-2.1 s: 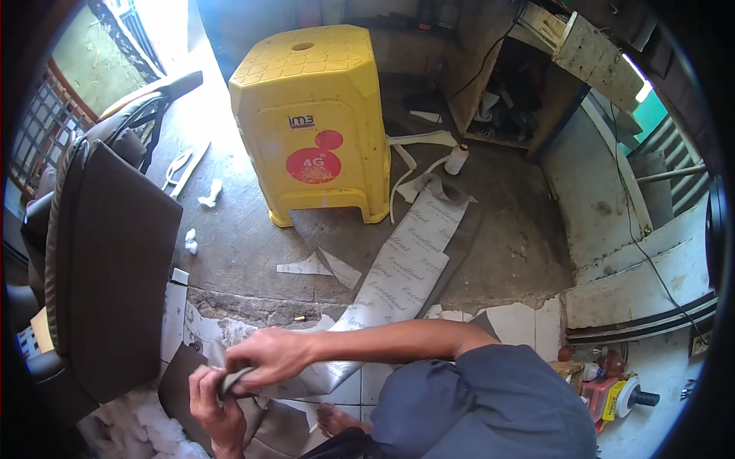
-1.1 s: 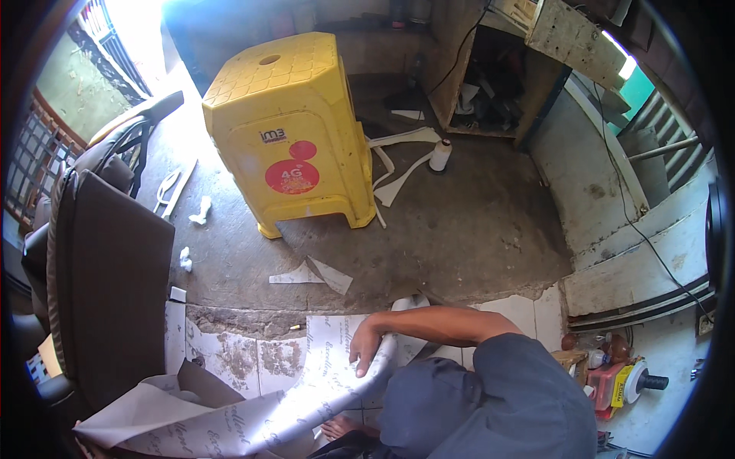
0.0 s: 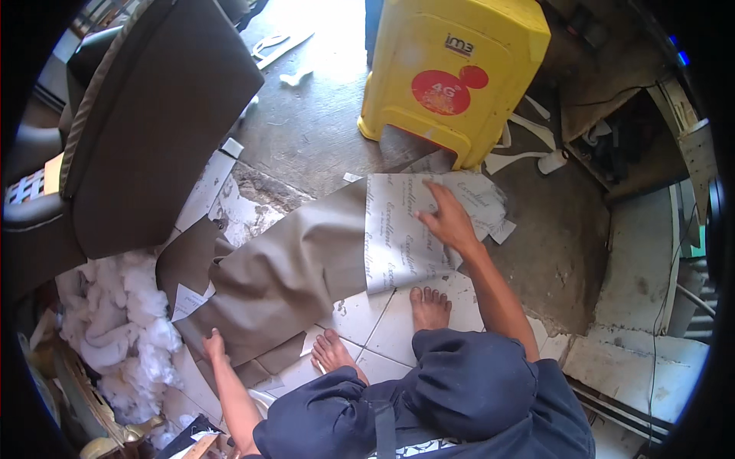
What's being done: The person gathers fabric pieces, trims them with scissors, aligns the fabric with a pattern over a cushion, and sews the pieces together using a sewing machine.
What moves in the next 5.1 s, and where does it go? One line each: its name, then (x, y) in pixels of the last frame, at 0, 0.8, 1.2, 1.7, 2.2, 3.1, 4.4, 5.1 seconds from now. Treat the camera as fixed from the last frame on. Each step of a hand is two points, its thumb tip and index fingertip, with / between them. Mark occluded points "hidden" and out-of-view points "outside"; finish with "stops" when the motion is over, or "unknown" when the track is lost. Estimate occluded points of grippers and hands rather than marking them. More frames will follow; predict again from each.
large gray-brown vinyl sheet with white backing: (327, 252) (409, 256) (432, 263) (451, 245) (457, 195) hidden hidden outside
left hand: (213, 327)/(202, 330) (217, 341)/(216, 345) (186, 275)/(192, 269) (426, 311)/(441, 294) (336, 220)/(339, 216) unknown
right hand: (419, 214)/(426, 180) (504, 364)/(502, 357) (512, 337)/(535, 334) (520, 304)/(541, 298) (569, 115)/(584, 100) unknown

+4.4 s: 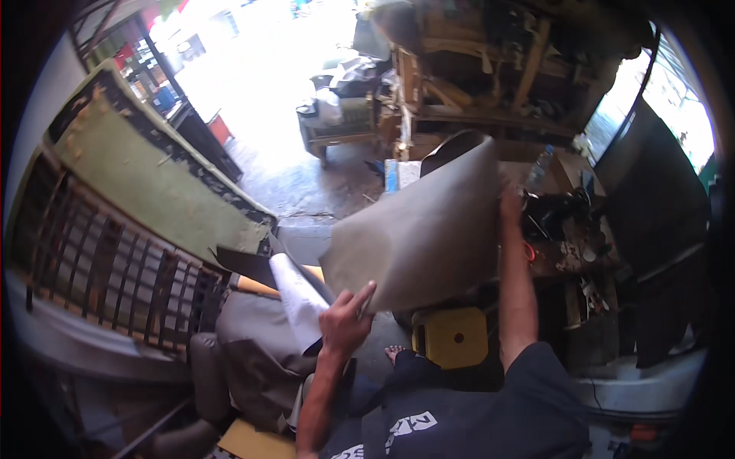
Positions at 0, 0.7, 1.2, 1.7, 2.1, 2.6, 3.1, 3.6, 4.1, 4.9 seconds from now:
large gray-brown vinyl sheet with white backing: (408, 241) (401, 230) (389, 215) (461, 217) (458, 246) (483, 205) (489, 235) (489, 235) (434, 234) (414, 191)
white printed rectangular fabric pattern: (437, 228) (437, 228) (437, 228) (437, 228) (437, 228) (437, 228) (437, 228) (437, 228) (417, 246) (387, 272)
left hand: (370, 308)/(372, 283) (375, 260)/(377, 255) (373, 121)/(383, 132) (424, 218)/(412, 210) (452, 212)/(445, 218) (486, 276)/(486, 273) (451, 238)/(467, 257) (442, 272)/(443, 257) (400, 249)/(403, 251) (349, 291)/(355, 294)
right hand: (504, 180)/(502, 171) (444, 234)/(447, 236) (432, 249)/(442, 247) (505, 309)/(509, 305) (481, 330)/(489, 328) (488, 261)/(504, 245) (538, 239)/(529, 243) (535, 221)/(529, 223) (458, 130)/(463, 133) (391, 229)/(383, 219)

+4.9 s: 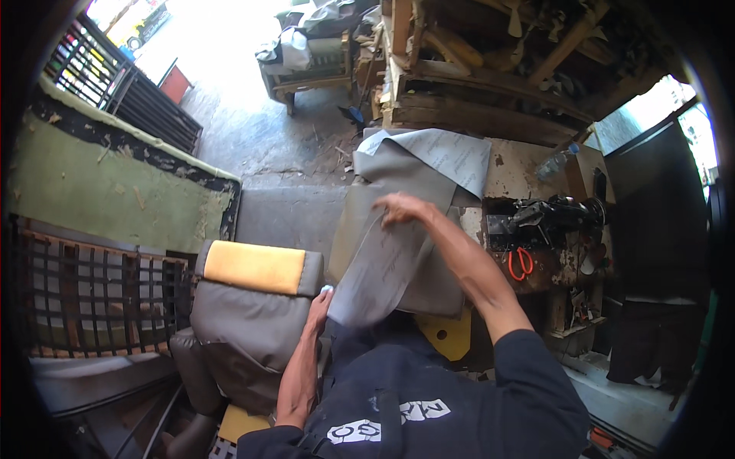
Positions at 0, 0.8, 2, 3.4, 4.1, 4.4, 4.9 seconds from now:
white printed rectangular fabric pattern: (374, 266) (387, 256) (382, 263) (377, 270) (371, 277) stops
orange-handled scissors: (519, 262) (519, 262) (519, 262) (506, 267) (468, 240) (459, 233) (448, 231)
left hand: (330, 290)/(337, 290) (345, 297)/(342, 297) (340, 289)/(338, 289) (348, 309)/(351, 299) (347, 313)/(339, 301) (345, 314)/(336, 302) (342, 318)/(333, 303)
right hand: (382, 228)/(373, 210) (410, 206)/(415, 202) (410, 220)/(410, 214) (509, 272)/(516, 261) (465, 250)/(472, 256) (457, 245)/(462, 249) (449, 242)/(451, 248)

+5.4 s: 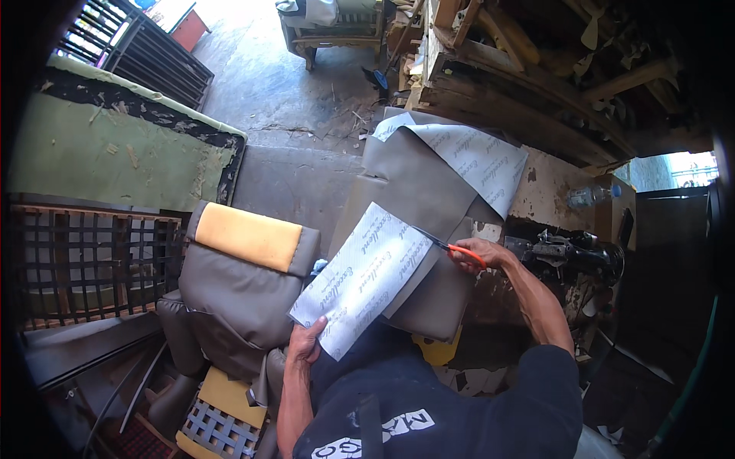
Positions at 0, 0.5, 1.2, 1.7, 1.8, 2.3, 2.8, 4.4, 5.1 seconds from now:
large gray-brown vinyl sheet with white backing: (430, 184) (431, 180) (423, 177) (424, 179) (424, 179) (428, 167) (247, 124) (195, 297) (195, 297)
white printed rectangular fabric pattern: (362, 278) (352, 278) (343, 283) (340, 293) (340, 295) (343, 305) (320, 317) (444, 155) (438, 229)
gray-brown rectangular vinyl piece: hidden hidden hidden hidden hidden (383, 320) (347, 346) (494, 181) (474, 227)
orange-handled scissors: (452, 248) (433, 239) (413, 232) (396, 235) (389, 232) (475, 150) (128, 225) hidden (513, 286)
gray-brown padded cushion cover: (434, 296) (434, 296) (434, 296) (434, 296) (434, 296) (434, 296) (434, 296) (595, 435) outside
left hand: (326, 318)/(320, 300) (323, 323)/(317, 303) (316, 328)/(310, 308) (314, 338)/(310, 319) (315, 340)/(311, 320) (310, 341)/(308, 324) (300, 342)/(299, 327) (431, 126)/(436, 122) (411, 272)/(415, 277)
right hand: (450, 252)/(451, 257) (430, 243)/(429, 248) (409, 236)/(413, 242) (395, 241)/(395, 244) (392, 239)/(393, 240) (471, 158)/(481, 145) (165, 231)/(152, 208) outside unknown

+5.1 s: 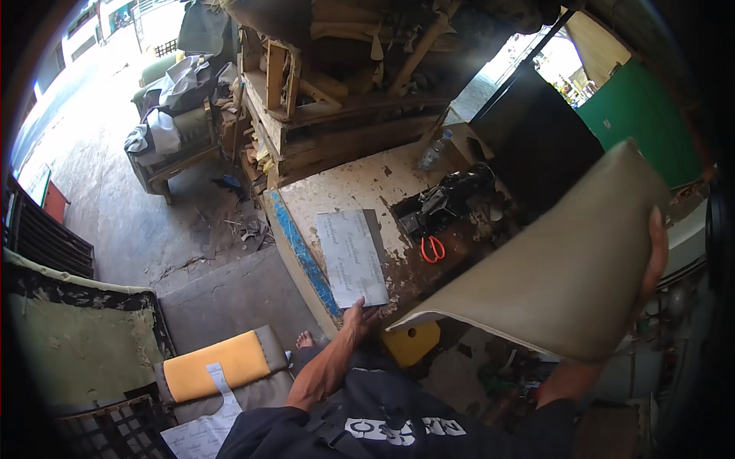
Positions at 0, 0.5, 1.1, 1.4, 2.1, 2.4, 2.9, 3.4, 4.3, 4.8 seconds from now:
white printed rectangular fabric pattern: (351, 257) (361, 257) (361, 257) (352, 258) (330, 262) (349, 258) (418, 256) stops
gray-brown padded cushion cover: (563, 270) (498, 216) (311, 258) (305, 247) (267, 299) (270, 266) (307, 268) (321, 275) stops
left hand: (358, 298)/(363, 301) (289, 251)/(332, 241) (275, 288)/(273, 271) (249, 271)/(245, 248) (246, 318)/(240, 303) (254, 315)/(251, 299) (297, 306)/(294, 296) (318, 322)/(313, 315) (326, 312)/(319, 306) (326, 312)/(318, 305)
right hand: (641, 225)/(642, 202) (581, 245)/(567, 213) (359, 325)/(358, 326) (383, 279)/(380, 271) (354, 285)/(367, 275) (374, 268)/(380, 266) (403, 281)/(401, 271) (385, 290)/(388, 277) (386, 284)/(385, 280) (382, 291)/(384, 284)

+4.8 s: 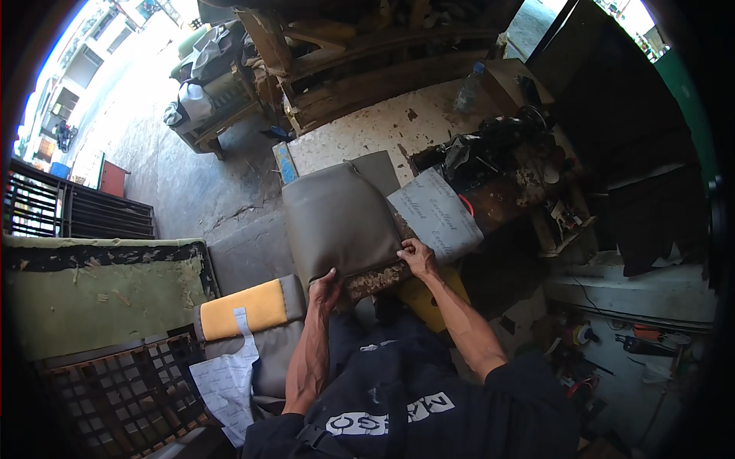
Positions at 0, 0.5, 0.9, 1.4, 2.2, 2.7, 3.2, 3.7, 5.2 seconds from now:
white printed rectangular fabric pattern: (435, 216) (435, 216) (435, 216) (435, 216) (437, 222) (417, 184) (413, 139) stops
orange-handled scissors: (466, 204) (466, 204) (466, 204) (466, 204) (466, 204) (458, 205) (450, 205) (428, 261) (410, 245)
left hand: (334, 269)/(329, 260) (334, 268)/(333, 262) (332, 271)/(334, 271) (350, 226)/(342, 206) unknown
right hand: (397, 252)/(403, 244) (398, 254)/(404, 245) (399, 257)/(396, 240) (400, 260)/(397, 244) (455, 226)/(468, 206) (425, 179)/(431, 172) (451, 207)/(461, 188) (428, 272)/(431, 265) (400, 246)/(412, 253)

